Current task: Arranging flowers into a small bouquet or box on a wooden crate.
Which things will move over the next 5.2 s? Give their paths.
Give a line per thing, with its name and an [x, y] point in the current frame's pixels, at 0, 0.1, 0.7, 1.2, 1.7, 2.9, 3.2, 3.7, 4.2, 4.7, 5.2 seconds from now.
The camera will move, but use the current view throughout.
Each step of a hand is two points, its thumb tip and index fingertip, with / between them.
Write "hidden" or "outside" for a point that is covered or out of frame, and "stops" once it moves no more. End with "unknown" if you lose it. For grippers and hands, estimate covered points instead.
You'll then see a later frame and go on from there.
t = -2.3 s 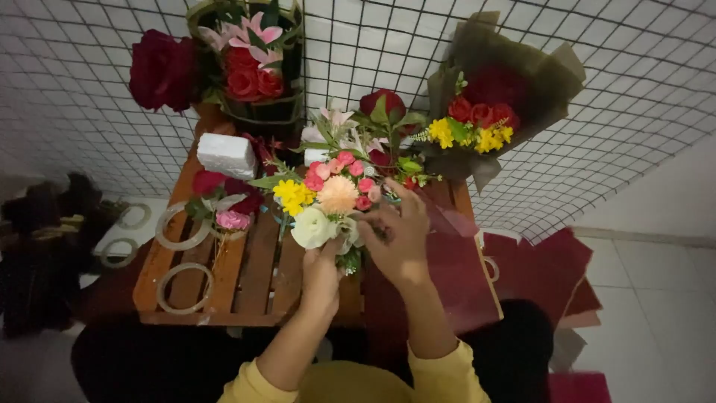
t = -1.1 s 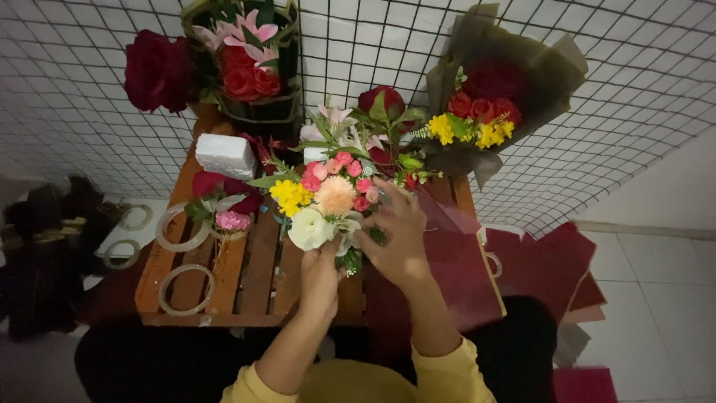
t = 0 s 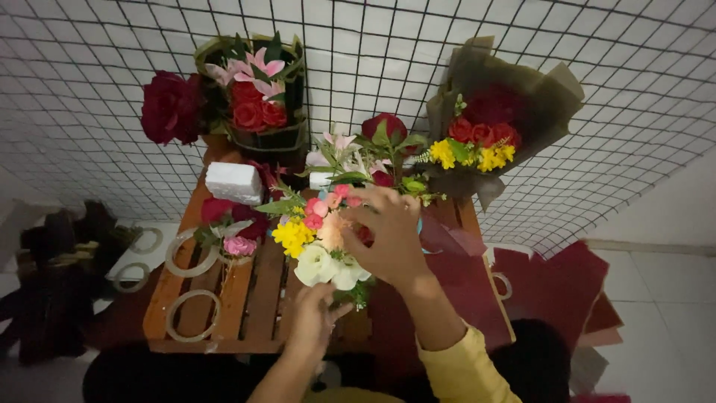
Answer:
left hand: [332, 285]/[321, 304] [319, 293]/[320, 269] [327, 229]/[332, 224] [324, 225]/[324, 228] stops
right hand: [342, 227]/[337, 223] [341, 227]/[332, 223] [344, 225]/[339, 220] [357, 223]/[355, 224] [348, 232]/[353, 232] [346, 242]/[349, 230] [345, 239]/[346, 231] [346, 230]/[339, 215] [352, 217]/[353, 216] [352, 226]/[347, 218] [347, 240]/[350, 232]

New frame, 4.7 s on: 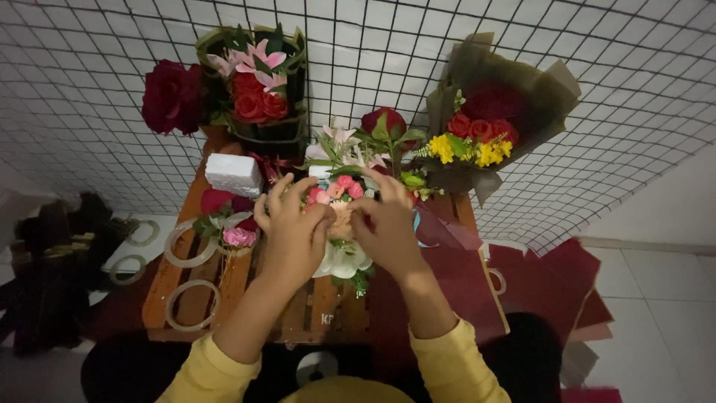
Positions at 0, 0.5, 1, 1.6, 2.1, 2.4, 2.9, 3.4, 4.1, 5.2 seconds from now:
right hand: [353, 216]/[347, 208] [348, 230]/[351, 222] [354, 220]/[357, 219] [353, 226]/[354, 224] [337, 222]/[338, 212] [344, 220]/[350, 219] [349, 222]/[348, 212] [352, 218]/[355, 217] [357, 221]/[361, 221] [351, 218]/[350, 214]

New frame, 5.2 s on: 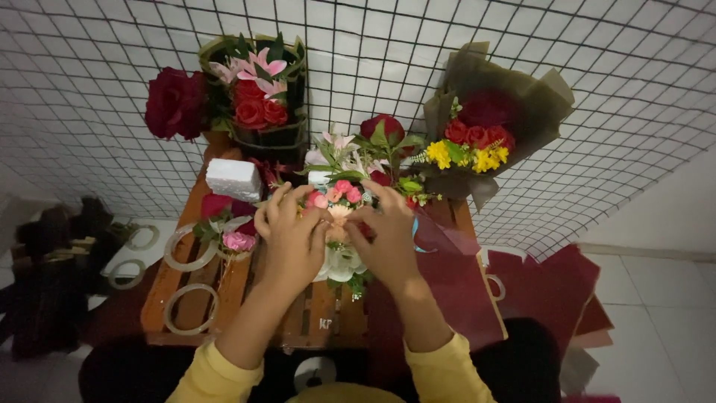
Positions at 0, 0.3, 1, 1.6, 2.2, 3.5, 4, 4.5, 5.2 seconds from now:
small mixed flower bouquet on foam base: [337, 227] [336, 227] [334, 222] [327, 226] [319, 225] [324, 226] stops
left hand: [326, 222]/[326, 224] [323, 222]/[323, 221] [326, 226]/[322, 225] [267, 206]/[274, 197] [296, 212]/[295, 200] [306, 206]/[307, 208] [306, 207]/[308, 208] [314, 192]/[314, 189] [313, 189]/[314, 192]
right hand: [348, 222]/[348, 218] [361, 214]/[367, 224] [351, 224]/[352, 220] [349, 219]/[351, 210] [303, 227]/[300, 219] [315, 221]/[317, 218] [333, 208]/[324, 196] [323, 204]/[323, 200] [341, 212]/[337, 206]

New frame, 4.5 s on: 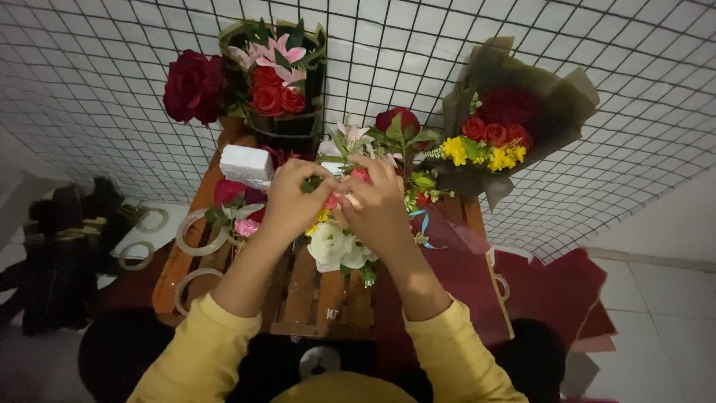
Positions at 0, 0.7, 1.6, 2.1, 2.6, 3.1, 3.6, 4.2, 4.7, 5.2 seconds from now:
small mixed flower bouquet on foam base: [341, 217] [344, 217] [351, 221] [348, 211] [344, 214] [349, 202] stops
left hand: [330, 183]/[330, 180] [329, 180]/[330, 183] [399, 252]/[403, 254] [396, 245]/[393, 247] [379, 257]/[380, 261] [336, 259]/[342, 251] [351, 270]/[349, 264] [369, 261]/[361, 253] [364, 256]/[360, 259] [362, 262]/[361, 260]
right hand: [339, 196]/[340, 192] [357, 205]/[353, 198] [408, 247]/[420, 224] [409, 251]/[411, 230] [387, 255]/[383, 243] [391, 251]/[387, 238] [415, 261]/[413, 248] [364, 260]/[389, 249] [372, 258]/[377, 251] [365, 253]/[369, 251]

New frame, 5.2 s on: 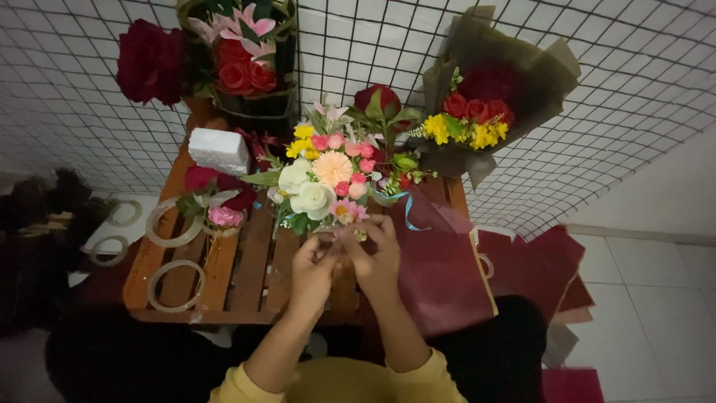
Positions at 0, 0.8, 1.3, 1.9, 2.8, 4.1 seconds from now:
left hand: [341, 243]/[340, 241] [338, 246]/[337, 233] [339, 234]/[338, 230] [335, 228]/[335, 233] stops
right hand: [343, 233]/[348, 231] [345, 248]/[357, 231] [347, 240]/[347, 228] [354, 230]/[348, 233] [344, 230]/[345, 235] [347, 227]/[343, 236]

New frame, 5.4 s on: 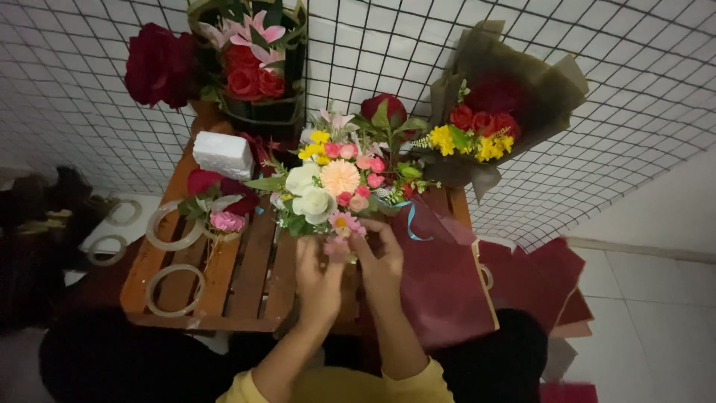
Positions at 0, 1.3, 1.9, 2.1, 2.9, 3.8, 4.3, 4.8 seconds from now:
left hand: [346, 249]/[339, 247] [343, 242]/[341, 245] [329, 228]/[328, 243] [340, 221]/[329, 236] [345, 220]/[330, 234] [332, 233]/[326, 233] [316, 242]/[312, 235] [355, 259]/[361, 252]
right hand: [355, 233]/[359, 221] [363, 222]/[356, 244] [348, 220]/[342, 229] [348, 217]/[342, 230] [352, 222]/[346, 227] [328, 223]/[337, 219] [362, 227]/[353, 232] [355, 239]/[352, 235]

